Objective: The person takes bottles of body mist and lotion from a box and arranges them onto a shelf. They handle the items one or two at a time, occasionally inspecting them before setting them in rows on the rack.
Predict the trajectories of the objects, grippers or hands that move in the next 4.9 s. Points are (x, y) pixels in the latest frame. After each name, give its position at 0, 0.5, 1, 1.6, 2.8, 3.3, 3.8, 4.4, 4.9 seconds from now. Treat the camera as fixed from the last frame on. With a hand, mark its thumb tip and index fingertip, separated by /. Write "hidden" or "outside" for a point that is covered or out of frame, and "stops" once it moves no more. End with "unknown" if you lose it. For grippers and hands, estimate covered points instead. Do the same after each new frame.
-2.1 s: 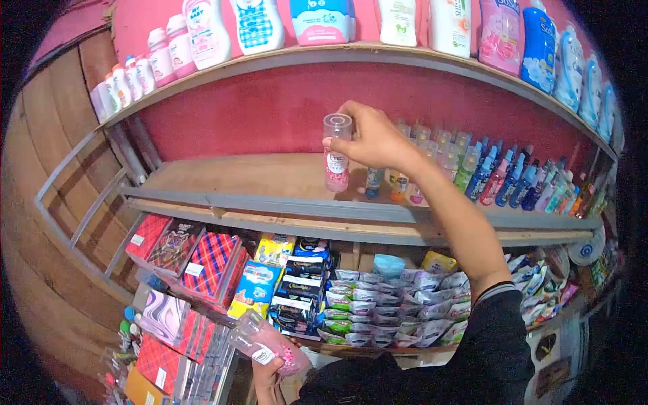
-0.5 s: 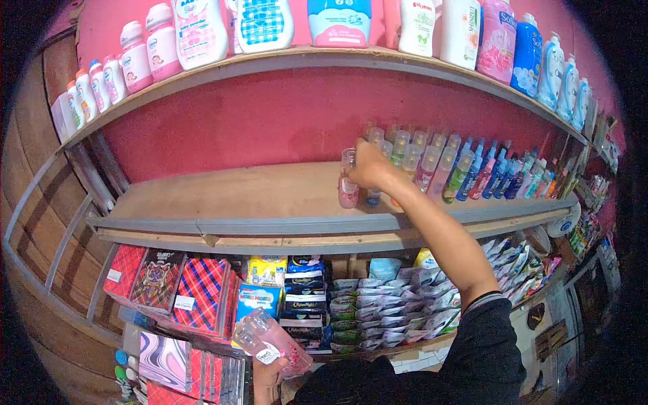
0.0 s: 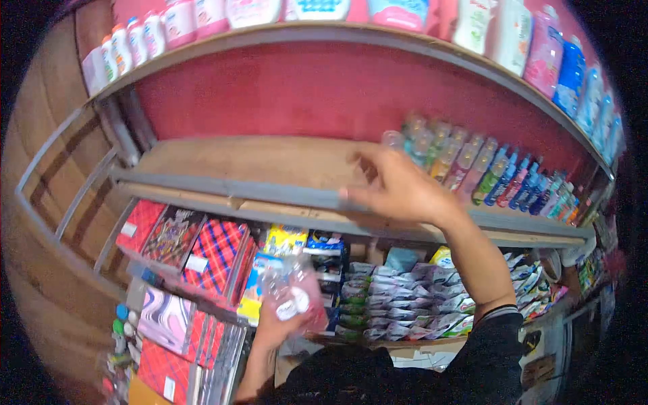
pink body mist bottle: (308, 292) (329, 267) (337, 235) (380, 126) (383, 138) stops
pink body mist bottle: (282, 297) (299, 282) (287, 279) (267, 293) (271, 291) (324, 233) (337, 226) (356, 99) (382, 121)
left hand: (308, 314)/(290, 285) (330, 303)/(324, 282) (320, 292)/(305, 267) (292, 300)/(282, 286) (299, 297)/(287, 285) (341, 257)/(320, 216) (333, 254)/(325, 224) (276, 279)/(267, 261) (284, 306)/(279, 291)
right hand: (354, 191)/(359, 157) (331, 260)/(324, 233) (347, 224)/(343, 200) (374, 113)/(393, 110) (384, 119)/(391, 118) (326, 234)/(329, 203) (333, 204)/(355, 204) (366, 90)/(376, 89) (375, 102)/(384, 98)

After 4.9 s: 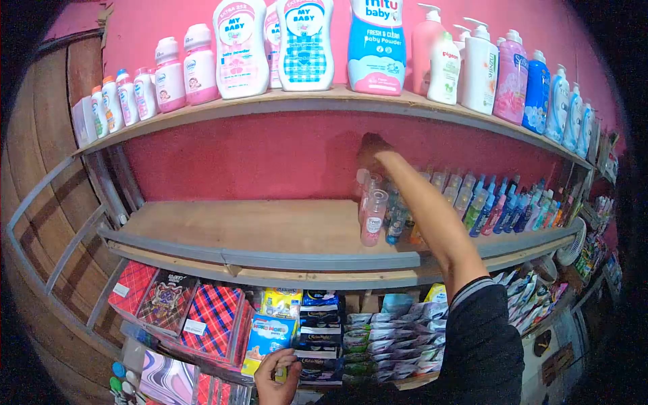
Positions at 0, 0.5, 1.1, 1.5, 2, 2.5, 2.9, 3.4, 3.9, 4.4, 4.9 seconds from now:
left hand: (294, 364)/(288, 351) (292, 362)/(284, 350) (301, 361)/(293, 349) (330, 365)/(321, 353) (390, 375)/(380, 365) outside outside outside outside unknown
right hand: (357, 161)/(364, 156) (363, 177)/(365, 169) (357, 159)/(365, 154) (407, 221)/(404, 198) (400, 388)/(385, 381) (396, 402)/(388, 392) outside outside outside outside outside

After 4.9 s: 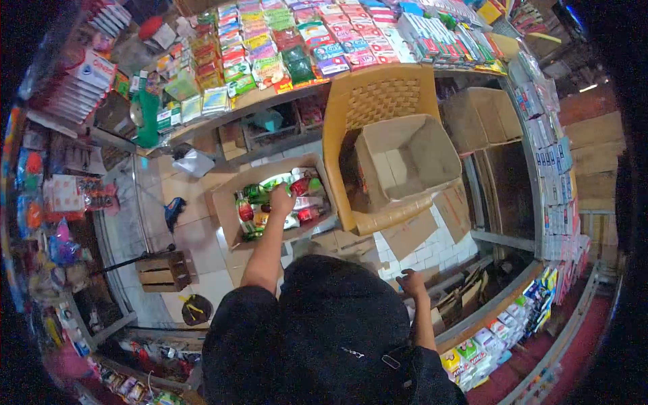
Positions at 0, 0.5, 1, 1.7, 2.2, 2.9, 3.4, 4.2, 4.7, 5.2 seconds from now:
red perfume bottle with clear cap: (301, 185) (301, 185) (300, 186) (296, 183) (347, 224) (363, 247) (350, 234) (357, 230) (361, 242) (353, 240)
red perfume bottle with clear cap: (307, 214) (307, 214) (307, 214) (307, 214) (307, 214) (312, 214) (304, 201) (336, 217) (338, 235) (330, 230)
left hand: (294, 190)/(286, 182) (298, 203)/(287, 185) (301, 191)/(291, 186) (295, 192)/(292, 181) (337, 237)/(341, 217) (309, 215)/(303, 213) (306, 214)/(305, 202) (313, 230)/(320, 207) (274, 211)/(277, 207) (270, 204)/(272, 196)
right hand: (396, 280)/(403, 272) (388, 292)/(395, 289) (384, 283)/(393, 277) (375, 270)/(383, 262) (341, 231)/(344, 222) (361, 245)/(362, 242) (332, 237)/(345, 225) (334, 224)/(342, 217) (336, 245)/(345, 234) (328, 240)/(335, 232)

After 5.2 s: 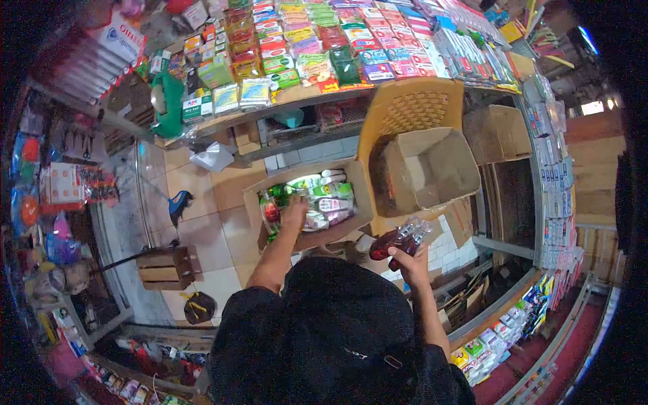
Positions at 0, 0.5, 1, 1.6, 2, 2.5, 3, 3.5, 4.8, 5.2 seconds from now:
red perfume bottle with clear cap: (406, 249) (435, 245) (503, 287) (536, 327) (551, 318) (571, 295) (575, 305) (584, 335) (559, 356) (558, 356)
red perfume bottle with clear cap: (391, 241) (422, 237) (488, 262) (544, 303) (552, 293) (569, 283) (567, 291) (574, 294) stops
left hand: (302, 207)/(303, 198) (411, 246)/(414, 230) (485, 274)/(485, 266) (544, 302)/(536, 303) (550, 295)/(544, 293) (566, 287)/(562, 287) (563, 294)/(561, 293) (572, 297)/(567, 302) stops
right hand: (390, 250)/(393, 242) (412, 250)/(418, 236) (488, 278)/(496, 273) (530, 317)/(532, 312) (546, 319)/(547, 310) (566, 296)/(565, 293) (570, 307)/(568, 307) (581, 340)/(580, 344) (558, 360)/(556, 364) (558, 360)/(556, 365)

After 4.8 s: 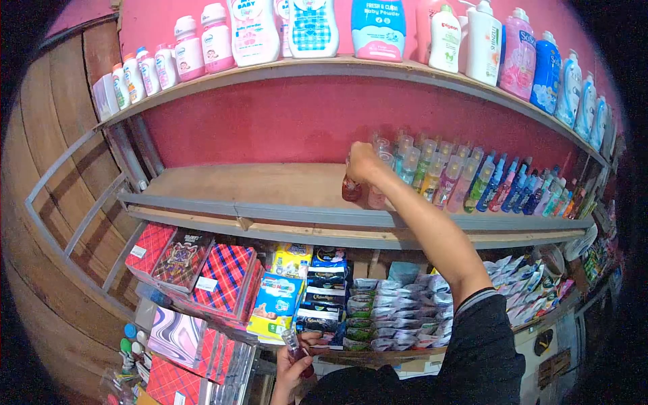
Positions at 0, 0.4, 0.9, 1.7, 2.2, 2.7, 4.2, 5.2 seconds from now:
red perfume bottle with clear cap: (299, 354) (301, 353) (298, 352) (290, 322) (298, 250) (351, 141) (357, 155) (354, 167)
left hand: (311, 360)/(311, 352) (315, 356)/(315, 349) (313, 355)/(312, 346) (270, 331)/(329, 321) (272, 326)/(326, 305) (281, 355)/(312, 340) (295, 356)/(323, 339) (318, 292)/(310, 273)
right hand: (351, 169)/(357, 163) (353, 173)/(357, 162) (352, 171)/(356, 164) (299, 307)/(271, 293) (316, 236)/(307, 217) (354, 126)/(359, 120) (358, 156)/(358, 148) (356, 176)/(359, 163)

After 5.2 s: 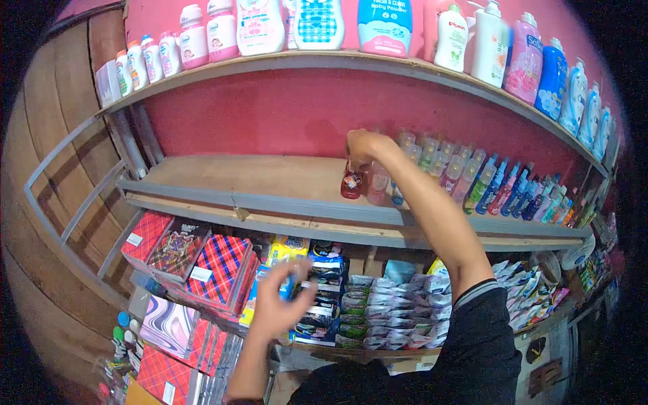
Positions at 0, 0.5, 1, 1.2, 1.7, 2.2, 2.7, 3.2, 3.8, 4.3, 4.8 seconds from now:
red perfume bottle with clear cap: (354, 162) (366, 140) (355, 149) (355, 149) (355, 148) (356, 146) hidden hidden hidden hidden hidden
left hand: (312, 286)/(305, 267) (358, 179)/(354, 171) (357, 179)/(354, 175) (356, 179)/(353, 175) (358, 182)/(355, 175) (358, 186)/(354, 175) (321, 242)/(307, 226) outside outside unknown
right hand: (356, 171)/(359, 158) (370, 138)/(370, 127) (360, 149)/(357, 142) (359, 149)/(356, 143) (360, 147)/(358, 142) (362, 145)/(359, 137) (369, 180)/(361, 155) (368, 394)/(356, 387) outside outside outside

